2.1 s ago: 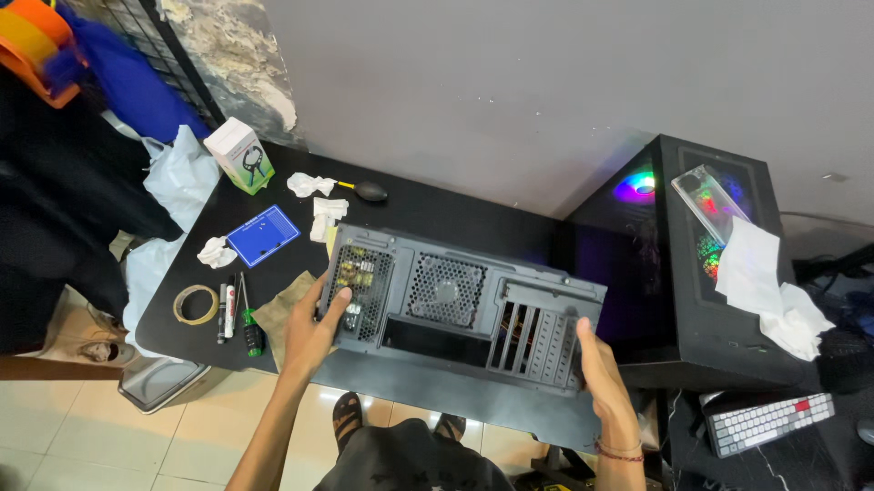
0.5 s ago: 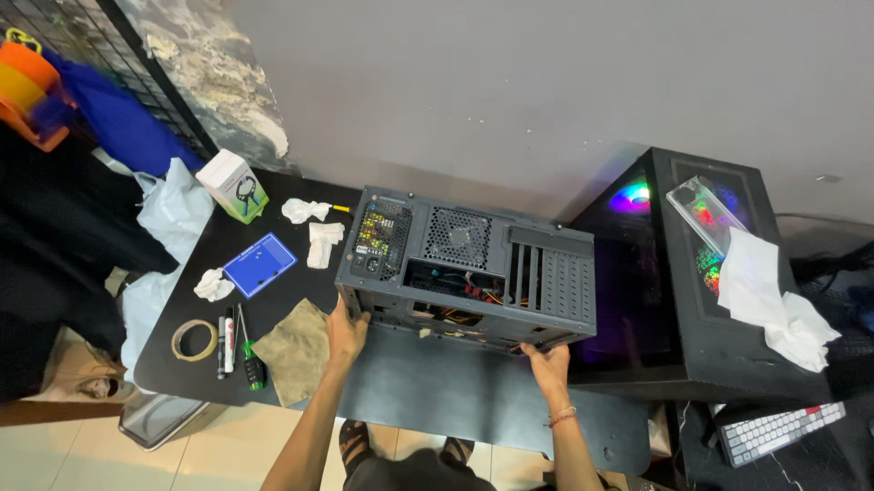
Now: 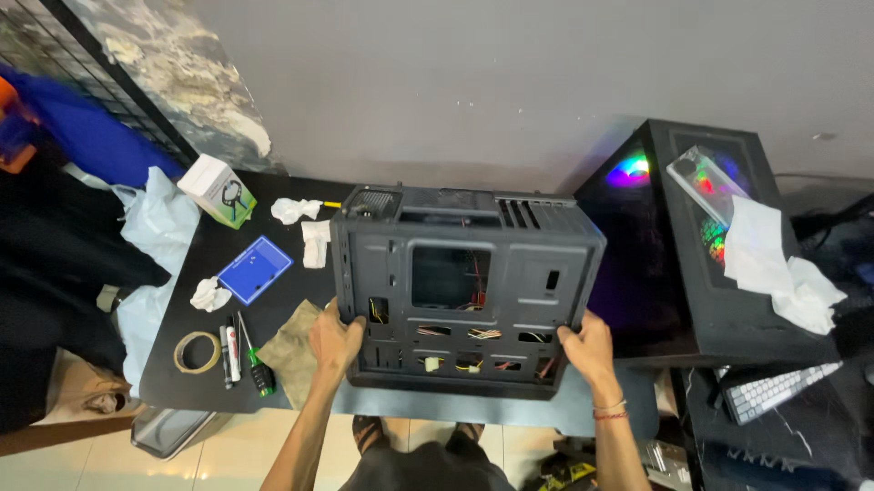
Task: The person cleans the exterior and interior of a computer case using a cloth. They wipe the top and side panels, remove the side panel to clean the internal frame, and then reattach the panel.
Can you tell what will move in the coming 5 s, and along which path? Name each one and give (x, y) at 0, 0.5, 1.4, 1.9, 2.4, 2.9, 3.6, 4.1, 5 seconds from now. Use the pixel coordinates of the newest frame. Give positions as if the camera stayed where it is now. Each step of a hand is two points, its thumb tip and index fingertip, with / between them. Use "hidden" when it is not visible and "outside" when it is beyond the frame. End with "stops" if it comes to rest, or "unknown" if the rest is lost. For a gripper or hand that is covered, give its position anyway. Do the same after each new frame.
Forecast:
dark gray computer case: (464, 293) (466, 341) (466, 317) (463, 307) stops
tan cleaning cloth: (295, 349) (295, 349) (295, 349) (295, 349) (295, 349) (299, 345) (350, 313) (456, 242) (439, 297)
left hand: (361, 328)/(350, 311) (365, 333)/(357, 335) (386, 324)/(370, 308) (424, 321)/(423, 336) (397, 335)/(399, 353) (288, 357)/(267, 343) (372, 362)/(376, 340) (350, 353)/(340, 337) (366, 388)/(339, 360)
right hand: (565, 338)/(564, 329) (571, 361)/(576, 360) (552, 326)/(556, 321) (506, 302)/(506, 309) (456, 317)/(451, 308) (321, 357)/(317, 353) (390, 307)/(372, 304) (449, 238)/(449, 236) (466, 277)/(453, 275)

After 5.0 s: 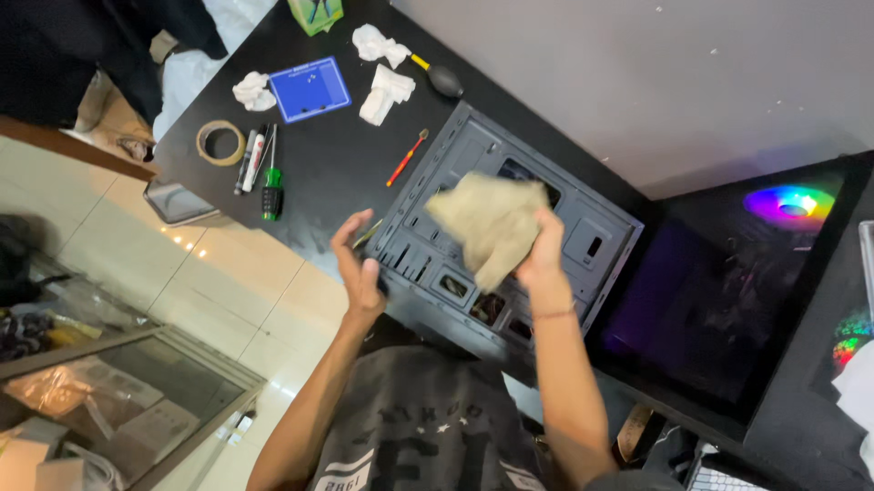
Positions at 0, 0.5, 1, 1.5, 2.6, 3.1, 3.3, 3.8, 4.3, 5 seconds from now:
tan cleaning cloth: (489, 222) (430, 272) (540, 345) (528, 355) (638, 258) (559, 272) (576, 235) (478, 198) (535, 185) (560, 332)
left hand: (373, 270)/(360, 227) (383, 272)/(370, 227) (476, 288)/(465, 255) (539, 343)/(546, 311) (564, 227)/(556, 181) (551, 214)/(536, 168) (522, 196)/(510, 157) (478, 190)/(459, 145) (454, 220)/(441, 172) (533, 306)/(539, 255)
right hand: (532, 218)/(517, 207) (410, 325)/(403, 304) (548, 390)/(557, 368) (540, 395)/(554, 371) (658, 268)/(655, 268) (532, 284)/(540, 289) (610, 223)/(602, 235) (472, 227)/(480, 199) (508, 202)/(500, 190) (539, 365)/(546, 344)

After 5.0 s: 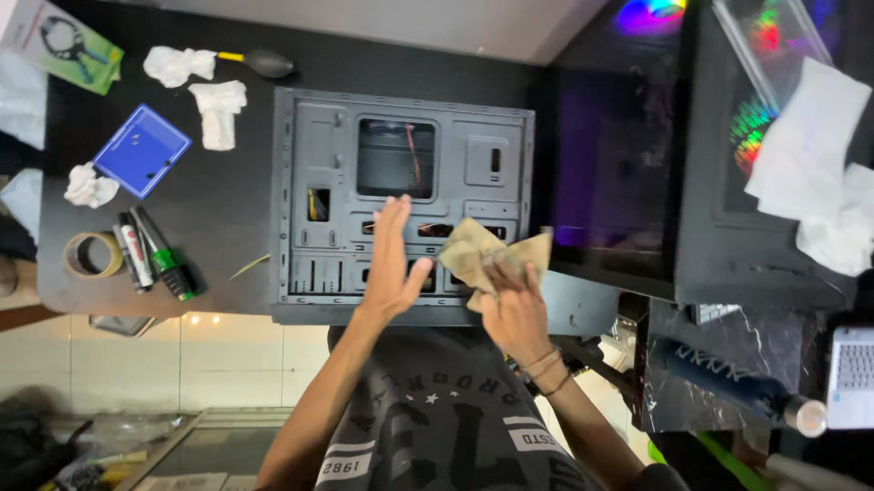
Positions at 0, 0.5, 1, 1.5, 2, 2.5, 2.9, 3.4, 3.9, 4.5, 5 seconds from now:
tan cleaning cloth: (494, 256) (535, 122) (507, 267) (501, 300) (355, 301) (193, 366) (104, 400) (80, 398) (115, 355) (196, 333) (195, 269)
left hand: (433, 264)/(412, 212) (491, 284)/(481, 232) (491, 270)/(475, 219) (444, 280)/(477, 249) (319, 327)/(317, 284) (101, 430)/(142, 375) (31, 477)/(51, 420) (43, 413)/(84, 374) (63, 412)/(99, 373) (110, 384)/(128, 354) (170, 303)/(164, 282)
right hand: (481, 304)/(483, 278) (521, 158)/(534, 117) (502, 305)/(517, 296) (541, 299)/(542, 301) (371, 291)/(357, 265) (189, 326)/(179, 317) (115, 359)/(116, 349) (12, 399)/(8, 392) (113, 340)/(132, 310) (187, 349)/(212, 318) (181, 301)/(217, 267)

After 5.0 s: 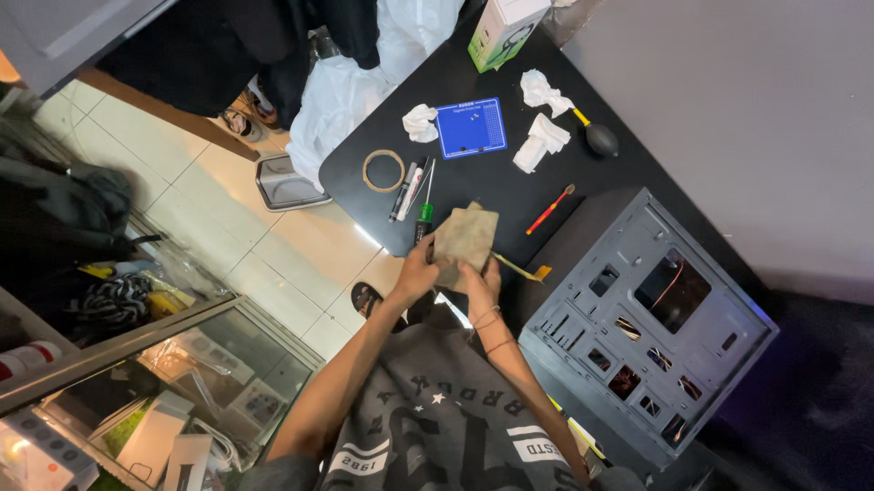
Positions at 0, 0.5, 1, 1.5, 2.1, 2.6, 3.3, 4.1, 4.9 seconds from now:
dark gray case side panel: (68, 30) (68, 30) (68, 30) outside (195, 73) (309, 153) (500, 308) (614, 333) (614, 307)
left hand: (456, 263)/(445, 237) (422, 239)/(429, 238) (225, 154)/(238, 154) (42, 97)/(57, 100) outside (89, 140)/(125, 141) (444, 231)/(446, 197) (602, 325)/(597, 266) (619, 316)/(626, 271)
right hand: (450, 262)/(476, 251) (471, 239)/(468, 244) (340, 140)/(336, 142) (161, 25)/(180, 47) (206, 110)/(238, 113) (396, 203)/(393, 207) (590, 428)/(598, 411) (692, 448)/(727, 443) (682, 420)/(719, 415)

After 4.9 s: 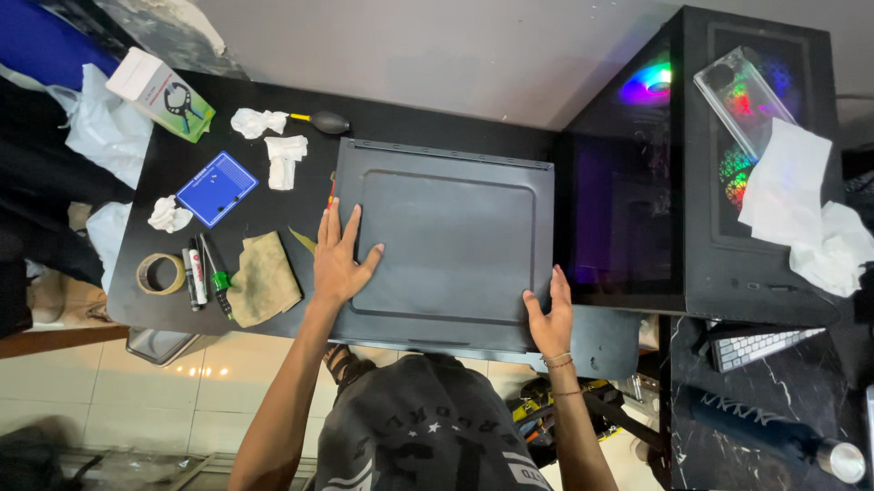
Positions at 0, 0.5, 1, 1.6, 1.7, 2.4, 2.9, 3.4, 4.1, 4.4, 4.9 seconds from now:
dark gray case side panel: (444, 245) (444, 244) (446, 241) (439, 249) (440, 247) (445, 242) (435, 201) (412, 222) (399, 240) (394, 218) (441, 219)
left hand: (383, 257)/(361, 217) (388, 250)/(361, 213) (388, 245)/(366, 209) (341, 225)/(344, 205) (336, 221)/(341, 202) (350, 232)/(340, 207) (352, 274)/(294, 256) (340, 292)/(322, 253) (244, 244)/(286, 220) (297, 229)/(278, 196) (350, 210)/(338, 182)
right hand: (529, 301)/(555, 274) (531, 295)/(555, 270) (529, 290)/(555, 266) (535, 287)/(553, 263) (538, 288)/(557, 264) (564, 266)/(569, 252) (510, 283)/(519, 263) (484, 357)/(480, 339) (502, 283)/(508, 262) (527, 305)/(528, 279) (543, 266)/(554, 258)

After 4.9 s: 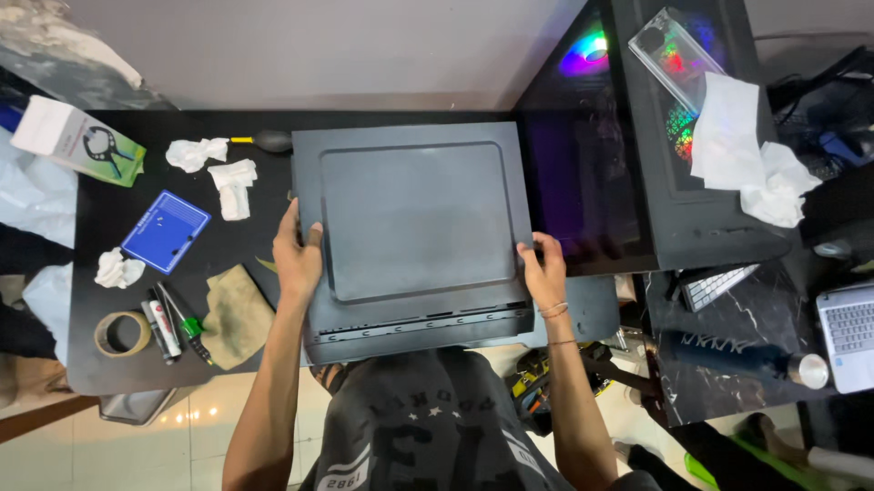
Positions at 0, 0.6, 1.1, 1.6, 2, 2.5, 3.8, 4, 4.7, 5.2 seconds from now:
left hand: (317, 229)/(298, 202) (322, 249)/(309, 219) (336, 262)/(324, 230) (353, 266)/(328, 238) (354, 242)/(289, 211) (356, 256)/(298, 165) (378, 181)/(358, 146) (392, 178)/(357, 148) (358, 188)/(293, 176) (351, 186)/(290, 183)
right hand: (520, 248)/(530, 239) (536, 273)/(528, 255) (525, 276)/(528, 253) (523, 267)/(527, 237) (492, 234)/(516, 211) (488, 217)/(522, 166) (455, 170)/(469, 151) (446, 167)/(458, 153) (474, 154)/(494, 126) (497, 151)/(505, 143)

